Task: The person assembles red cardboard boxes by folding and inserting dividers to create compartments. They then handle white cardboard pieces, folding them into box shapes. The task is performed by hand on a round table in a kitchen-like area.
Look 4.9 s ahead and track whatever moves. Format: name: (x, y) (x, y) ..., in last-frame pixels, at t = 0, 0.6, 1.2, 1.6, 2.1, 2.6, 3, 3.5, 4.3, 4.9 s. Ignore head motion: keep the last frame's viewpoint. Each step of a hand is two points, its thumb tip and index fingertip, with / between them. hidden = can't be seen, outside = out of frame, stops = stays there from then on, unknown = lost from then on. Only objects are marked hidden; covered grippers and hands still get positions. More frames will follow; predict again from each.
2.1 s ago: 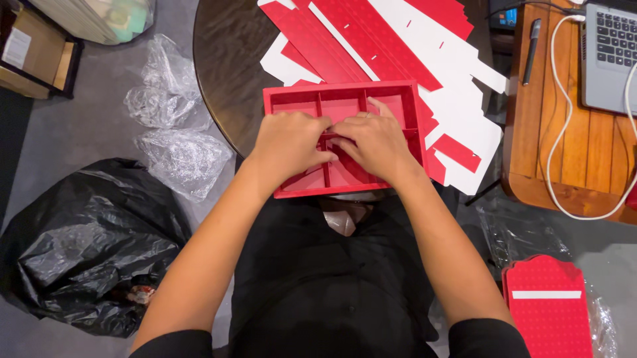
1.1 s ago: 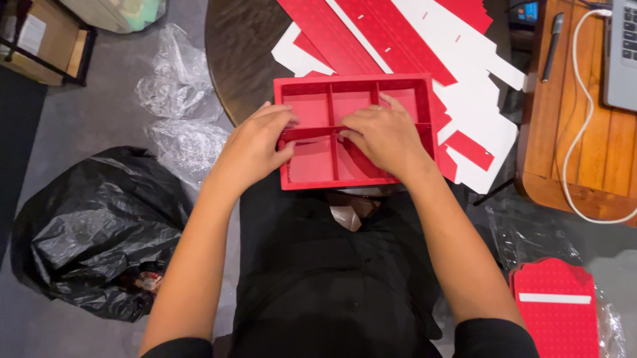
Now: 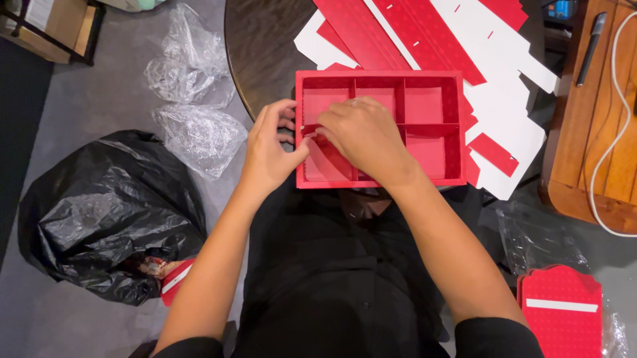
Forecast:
red cardboard box with dividers: (380, 128) (379, 144) stops
left hand: (310, 139)/(298, 99) (303, 138)/(297, 115) (302, 139)/(295, 114) (333, 155)/(339, 128) (344, 145)/(340, 138) (345, 146)/(342, 140) (346, 148)/(348, 136) (344, 144)/(346, 138) (340, 145)/(346, 140) (342, 148)/(343, 144)
right hand: (322, 133)/(329, 128) (321, 144)/(331, 139) (317, 149)/(323, 131) (405, 164)/(412, 137) (407, 154)/(415, 148) (407, 158)/(412, 151) (333, 187)/(357, 176) (349, 179)/(356, 171) (349, 180)/(356, 163) (351, 181)/(356, 173)

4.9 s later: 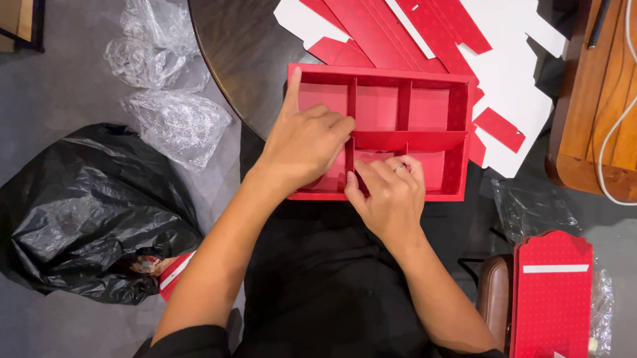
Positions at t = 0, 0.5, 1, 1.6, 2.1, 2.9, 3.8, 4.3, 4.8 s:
red cardboard box with dividers: (379, 133) (379, 133) (378, 133) (375, 135) (371, 136) (368, 134) (362, 137) stops
left hand: (340, 136)/(340, 131) (333, 133)/(332, 135) (334, 133)/(333, 135) (373, 143)/(374, 130) (382, 135)/(386, 133) (386, 141)/(388, 138) (423, 138)/(423, 132) (409, 143)/(406, 149) (413, 139)/(409, 142)
right hand: (352, 172)/(357, 162) (353, 172)/(356, 164) (353, 170)/(357, 164) (399, 168)/(416, 166) (399, 163)/(407, 170) (456, 147)/(467, 126) (450, 150)/(464, 129) stops

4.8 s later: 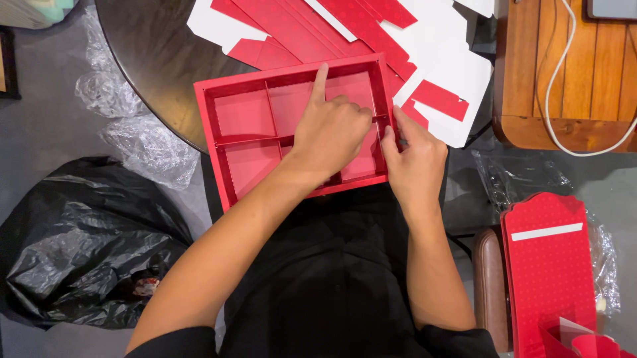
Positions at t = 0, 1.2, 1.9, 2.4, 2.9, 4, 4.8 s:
red cardboard box with dividers: (298, 130) (300, 133) (306, 131) (307, 130) (316, 132) (344, 107) (346, 108)
left hand: (354, 123)/(353, 127) (248, 150)/(254, 139) (240, 154)/(240, 142) (250, 145)/(251, 135) (240, 113)/(258, 69) (342, 151)/(342, 147) (343, 151)/(342, 149)
right hand: (389, 128)/(398, 105) (352, 126)/(350, 121) (359, 123)/(358, 120) (349, 127)/(351, 119) (311, 178)/(311, 165) (361, 157)/(371, 153) (363, 158)/(369, 154)

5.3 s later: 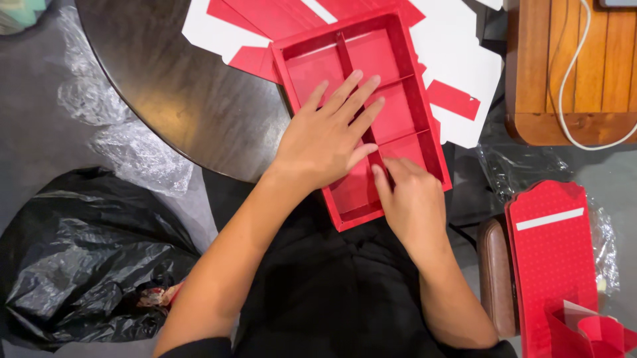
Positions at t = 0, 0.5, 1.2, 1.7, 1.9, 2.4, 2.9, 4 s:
red cardboard box with dividers: (360, 117) (369, 128) (443, 203) (509, 246) (511, 249) (513, 253) (499, 245) (447, 214)
left hand: (372, 151)/(379, 96) (344, 93)/(352, 35) (339, 211)/(338, 148) (354, 265)/(336, 208) (356, 273)/(335, 218) (360, 274)/(344, 228) (358, 266)/(338, 209) (336, 256)/(307, 193)
right hand: (375, 170)/(385, 165) (391, 199)/(398, 193) (386, 233)/(395, 207) (385, 267)/(375, 251) (379, 271)/(371, 260) (377, 268)/(375, 260) (377, 269)/(379, 258) (514, 237)/(536, 197)

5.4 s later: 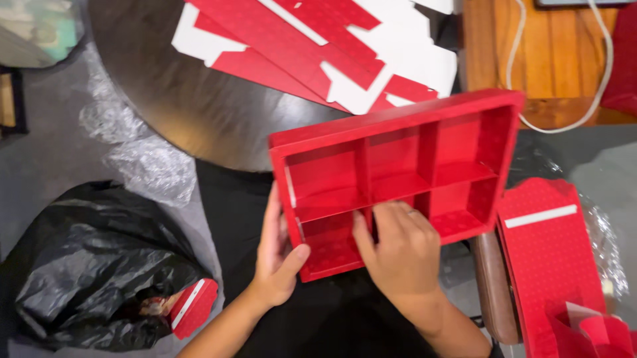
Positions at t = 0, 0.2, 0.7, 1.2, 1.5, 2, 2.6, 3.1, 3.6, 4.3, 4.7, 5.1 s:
red cardboard box with dividers: (393, 182) (384, 186) (378, 188) (291, 143) (289, 144) (291, 149) (294, 144) (294, 144) (292, 145) (317, 146) (359, 162) (375, 176)
left hand: (307, 246)/(279, 183) (300, 246)/(269, 187) (294, 250)/(265, 193) (205, 157)/(198, 116) (339, 159)/(349, 133) (354, 144)/(352, 145) (357, 145)/(355, 146) (359, 148)/(356, 148) (358, 151)/(355, 151) (241, 180)/(210, 129) (262, 219)/(227, 153) (288, 235)/(260, 171)
right hand: (358, 214)/(376, 216) (355, 219)/(367, 216) (349, 223)/(358, 213) (372, 166)/(389, 119) (366, 172)/(375, 129) (369, 171)/(376, 134) (370, 168)/(376, 133) (371, 168)/(377, 134) (368, 169)/(375, 135) (397, 177)/(414, 138) (435, 206)/(456, 160) (365, 236)/(375, 217)

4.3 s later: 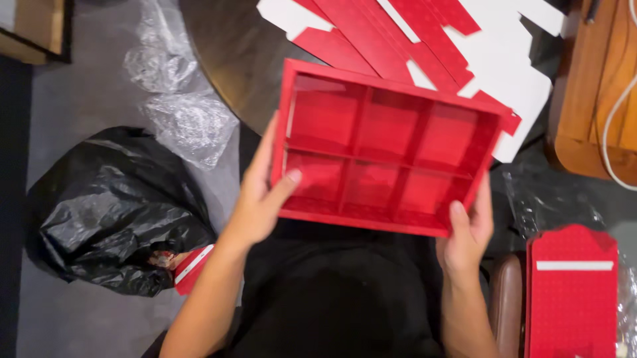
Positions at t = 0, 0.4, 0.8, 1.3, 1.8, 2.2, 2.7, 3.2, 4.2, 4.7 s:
red cardboard box with dividers: (383, 151) (431, 181) (448, 201) (496, 246) (492, 249) (488, 246) (456, 225) (474, 246) (452, 236) (474, 242)
left hand: (302, 172)/(281, 111) (318, 217)/(298, 143) (338, 238)/(325, 167) (354, 279)/(340, 211) (353, 285)/(341, 213) (349, 281)/(337, 212) (335, 256)/(320, 183) (336, 266)/(329, 188) (325, 237)/(323, 188) (339, 260)/(327, 202)
right hand: (455, 201)/(482, 164) (497, 243)/(529, 200) (420, 258)/(440, 245) (385, 253)/(377, 233) (378, 258)/(370, 244) (378, 251)/(369, 234) (571, 293)/outside (567, 290)/(617, 242) (544, 267)/(563, 215) (496, 309)/(528, 296)

